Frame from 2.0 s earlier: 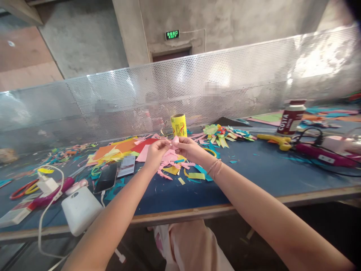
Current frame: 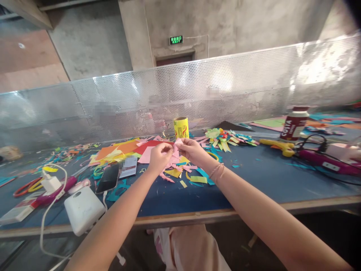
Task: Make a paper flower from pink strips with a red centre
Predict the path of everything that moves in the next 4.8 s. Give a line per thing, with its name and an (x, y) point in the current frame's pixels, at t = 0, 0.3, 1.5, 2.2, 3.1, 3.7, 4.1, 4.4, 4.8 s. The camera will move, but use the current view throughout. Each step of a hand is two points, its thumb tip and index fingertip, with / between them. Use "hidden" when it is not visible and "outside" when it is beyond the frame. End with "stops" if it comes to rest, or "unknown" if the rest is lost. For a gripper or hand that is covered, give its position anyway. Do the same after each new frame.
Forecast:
left hand: (173, 149)/(174, 151) (176, 149)/(174, 152) (173, 146)/(174, 146) (171, 146)/(171, 146) (170, 147)/(171, 146) (171, 147)/(172, 147) (170, 146)/(172, 147) (170, 146)/(171, 147) (169, 144)/(168, 144)

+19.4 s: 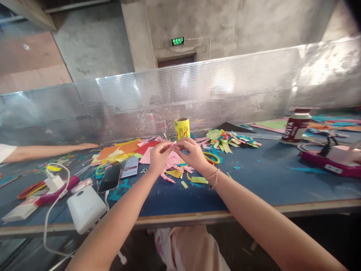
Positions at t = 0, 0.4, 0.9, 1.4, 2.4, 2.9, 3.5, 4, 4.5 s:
left hand: (174, 147)/(175, 144) (174, 146)/(174, 145) (174, 146)/(172, 146) (174, 148)/(173, 147) (178, 153)/(172, 148) (180, 154)/(176, 153) (176, 150)/(174, 150) (171, 147)/(172, 147) (177, 153)/(175, 152)
right hand: (176, 149)/(174, 148) (176, 147)/(174, 147) (176, 147)/(178, 148) (174, 148)/(175, 151) (174, 150)/(177, 153) (177, 149)/(180, 154) (176, 150)/(180, 152) (176, 148)/(177, 148) (178, 146)/(177, 149)

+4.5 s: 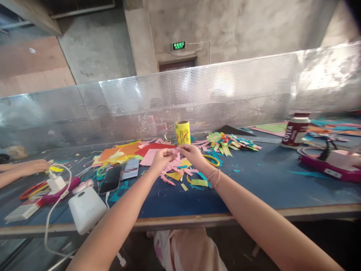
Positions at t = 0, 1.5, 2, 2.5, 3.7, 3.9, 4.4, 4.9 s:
small pink paper piece: (175, 152) (179, 148) (179, 148) (179, 146) (175, 151) (176, 152) (173, 150) (172, 148)
right hand: (178, 148)/(177, 151) (182, 146)/(182, 147) (182, 146)/(182, 147) (182, 146)/(181, 144) (178, 151)/(174, 151) (179, 152)/(175, 151) (178, 155)/(173, 147) (176, 153)/(172, 152)

